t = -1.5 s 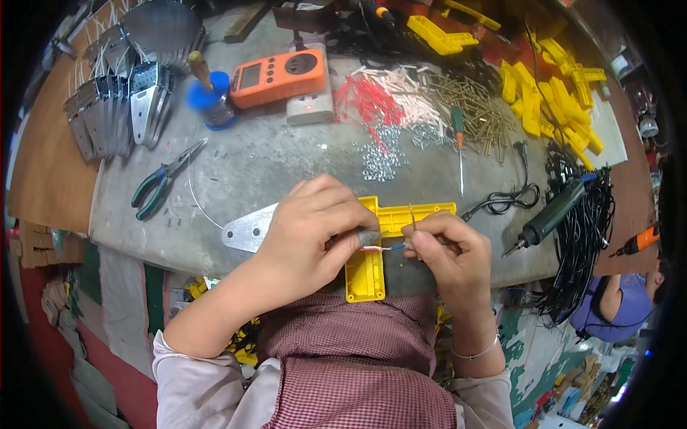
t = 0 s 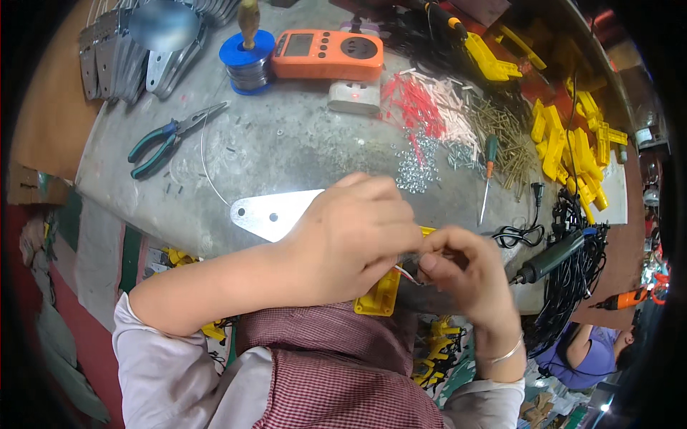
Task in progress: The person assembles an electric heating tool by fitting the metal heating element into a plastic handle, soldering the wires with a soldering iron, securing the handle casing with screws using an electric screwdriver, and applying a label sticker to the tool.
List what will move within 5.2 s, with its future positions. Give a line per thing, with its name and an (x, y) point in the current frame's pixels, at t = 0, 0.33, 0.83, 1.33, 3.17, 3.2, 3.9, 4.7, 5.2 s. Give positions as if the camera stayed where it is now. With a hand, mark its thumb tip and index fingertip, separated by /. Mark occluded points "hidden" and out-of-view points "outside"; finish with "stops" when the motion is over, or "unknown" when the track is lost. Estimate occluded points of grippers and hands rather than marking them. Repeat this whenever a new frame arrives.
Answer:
heating tool with metal plate and yellow handle shell: (381, 273) (391, 278) (380, 278) (383, 250) (405, 260) stops
black power cord with plug: (517, 235) (524, 236) (517, 233) (515, 239) (448, 286) stops
black and orange soldering iron: (451, 24) (451, 24) (451, 24) hidden (479, 13) (490, 5) (546, 249) (553, 252) (545, 248)
thin solder wire: (206, 166) (206, 166) (206, 166) (206, 166) (222, 166) (209, 165) (241, 170) (234, 159) (227, 170)
left hand: (388, 254)/(407, 243) (388, 258)/(407, 246) (386, 255)/(399, 244) (222, 249)/(217, 215) (345, 258)/(382, 236) (336, 253)/(371, 232) (367, 246)/(404, 241) (372, 249)/(405, 243) (353, 247)/(394, 244)
right hand: (420, 261)/(427, 243) (423, 258)/(433, 248) (418, 261)/(428, 252) (454, 242)/(441, 240) (458, 16)/outside (472, 10)/outside (573, 219)/(553, 216) (571, 224)/(552, 217) (562, 211)/(550, 217)

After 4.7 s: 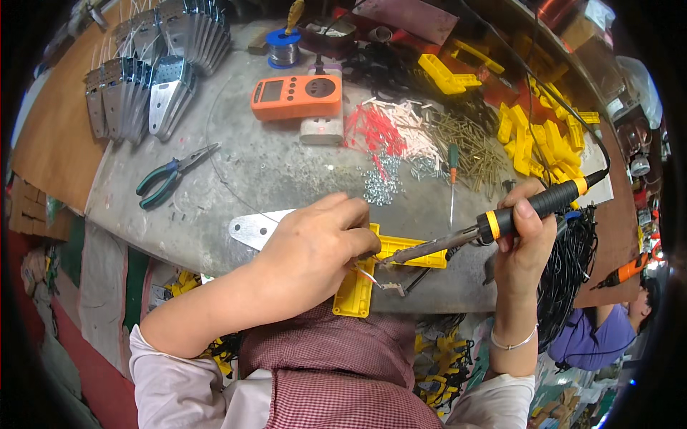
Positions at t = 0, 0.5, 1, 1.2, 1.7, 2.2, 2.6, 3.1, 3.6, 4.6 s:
heating tool with metal plate and yellow handle shell: (362, 268) (362, 268) (362, 268) (362, 268) (362, 268) (362, 268) (361, 237) (355, 228) (360, 241) (360, 244)
black power cord with plug: (419, 279) (419, 279) (419, 279) (419, 279) (419, 279) (419, 279) (419, 279) (419, 279) (486, 232) (486, 234)
black and orange soldering iron: (496, 223) (491, 223) (495, 241) (487, 241) (488, 242) (494, 239) (498, 129) (399, 51) stops
thin solder wire: (225, 184) (221, 191) (225, 199) (224, 201) (226, 195) (221, 172) (193, 190) stops
left hand: (344, 252)/(370, 244) (324, 250)/(357, 243) (332, 271)/(362, 263) (340, 274)/(370, 269) (344, 276)/(373, 271) (280, 219)/(295, 202) (349, 285)/(367, 270) (348, 281)/(368, 260) (339, 273)/(360, 260) (350, 263)/(363, 254)
right hand: (520, 199)/(507, 200) (512, 191)/(506, 201) (524, 202)/(512, 213) (516, 203)/(508, 214) (518, 203)/(505, 218) (518, 205)/(510, 212) (515, 117)/(505, 117) (413, 88)/(410, 65) (391, 287)/(403, 275) (403, 285)/(414, 267)

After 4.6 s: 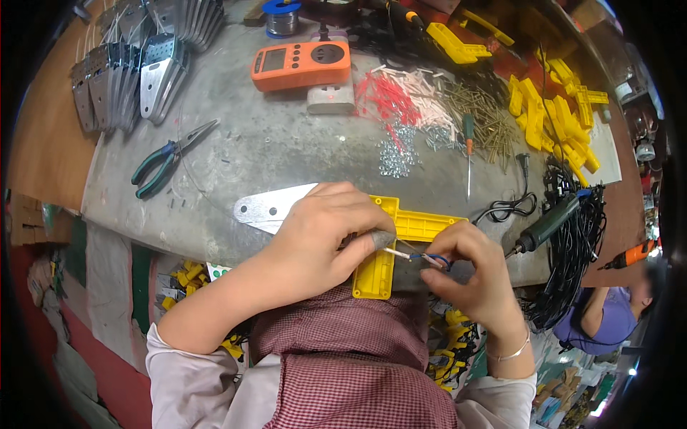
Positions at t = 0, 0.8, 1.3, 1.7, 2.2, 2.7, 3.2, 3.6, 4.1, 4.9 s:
heating tool with metal plate and yellow handle shell: (381, 223) (383, 225) (381, 250) (386, 217) (383, 219) (383, 225) (383, 222) (384, 221) (382, 225) (387, 193)
small green and orange screwdriver: (469, 146) (469, 146) (469, 146) (467, 144) (540, 153) (500, 188) (503, 211) (506, 220) (479, 231) (479, 155)
left hand: (368, 242)/(382, 232) (366, 243)/(385, 229) (374, 227)/(391, 218) (376, 257)/(375, 247) (363, 242)/(367, 235) (360, 238)/(368, 229) (363, 242)/(370, 231) (363, 241)/(371, 232) (363, 237)/(374, 224) (505, 274)/(488, 195)
right hand: (423, 265)/(434, 245) (420, 244)/(429, 238) (399, 272)/(411, 259) (479, 132)/(485, 123) (554, 151)/(521, 174) (545, 153)/(481, 227) (553, 167)/(493, 240) (546, 172)/(493, 237) (491, 180)/(469, 227) (378, 288)/(425, 258)

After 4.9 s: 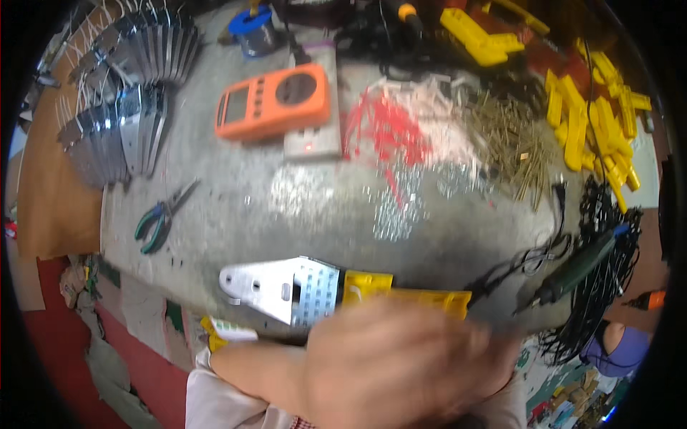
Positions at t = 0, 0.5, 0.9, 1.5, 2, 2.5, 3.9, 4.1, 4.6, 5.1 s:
heating tool with metal plate and yellow handle shell: (360, 290) (360, 290) (358, 287) (356, 288) (346, 280) (346, 282) (358, 282) (357, 285) (337, 296) (320, 287)
black power cord with plug: (534, 258) (534, 258) (534, 259) (532, 283) (538, 281) (543, 265) (518, 292) stops
small green and orange screwdriver: (495, 206) (497, 158) stops
yellow plastic handle cover: hidden hidden hidden hidden hidden hidden (532, 346) (506, 362) (380, 309) (368, 305)
left hand: (446, 424)/(467, 335) (366, 364)/(393, 327) (366, 360)/(382, 329) (366, 343)/(370, 322) (352, 318)/(385, 300) (359, 324)/(374, 298) (362, 328)/(387, 299) (364, 328)/(382, 302) (371, 373)/(385, 350) (372, 375)/(378, 337)
right hand: (336, 390)/(380, 379) (433, 312)/(422, 293) (491, 307)/(485, 286) (489, 321)/(488, 305) (471, 307)/(468, 294) (471, 311)/(472, 294) (494, 323)/(502, 288) (454, 331)/(476, 306) (409, 317)/(405, 285) (410, 282)/(422, 281)

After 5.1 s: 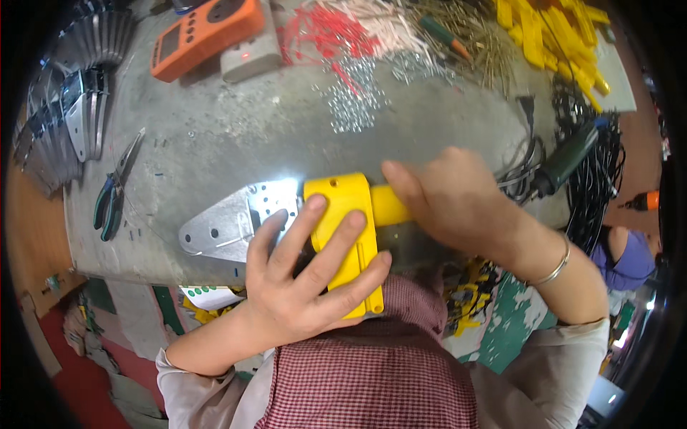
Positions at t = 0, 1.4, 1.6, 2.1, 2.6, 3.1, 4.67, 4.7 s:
heating tool with metal plate and yellow handle shell: (292, 209) (290, 226) (290, 226) (290, 226) (290, 226) (290, 226) (303, 209) (301, 206)
yellow plastic handle cover: (352, 220) (354, 225) (354, 225) (354, 225) (354, 225) (354, 225) (373, 220) (372, 218)
left hand: (378, 309)/(374, 258) (379, 84)/(390, 71) (381, 93)/(399, 77) (303, 203)/(337, 187) (365, 112)/(383, 99) (397, 84)/(406, 78) (413, 226)/(446, 184) (413, 226)/(444, 183)
right hand: (396, 184)/(409, 185) (464, 106)/(468, 102) (453, 98)/(451, 87) (470, 195)/(464, 194) (461, 187)/(461, 191) (456, 235)/(463, 232) (478, 92)/(477, 90) (475, 88)/(475, 86)

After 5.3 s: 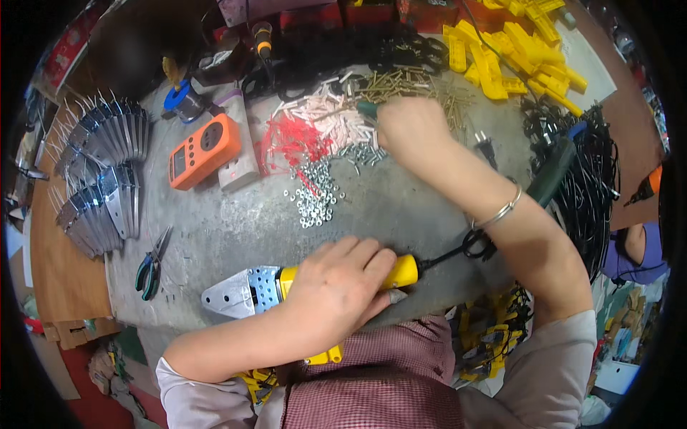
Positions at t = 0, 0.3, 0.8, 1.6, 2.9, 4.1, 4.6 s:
heating tool with metal plate and yellow handle shell: (276, 286) (277, 306) (223, 309) (244, 284) (290, 289) (309, 289) (315, 279)
yellow plastic handle cover: (327, 292) (319, 294) (319, 303) (330, 284) (315, 278) (339, 276) (350, 272)
dark green electric screwdriver: (551, 174) (551, 174) (551, 174) (551, 174) (356, 272) (265, 291) (246, 273)
long brass screw: (381, 137) (349, 212) (343, 298) hidden hidden hidden hidden
left hand: (374, 299)/(387, 266) (321, 223)/(329, 187) (308, 265)/(344, 229) (333, 250)/(343, 234) (384, 287)/(382, 271) (353, 348)/(369, 316) (365, 345)/(371, 315)
right hand: (392, 128)/(395, 126) (366, 220)/(380, 212) (376, 315)/(368, 305) (539, 230)/(551, 211) (495, 305)/(469, 241) outside/(292, 309) (218, 390)/(230, 229)

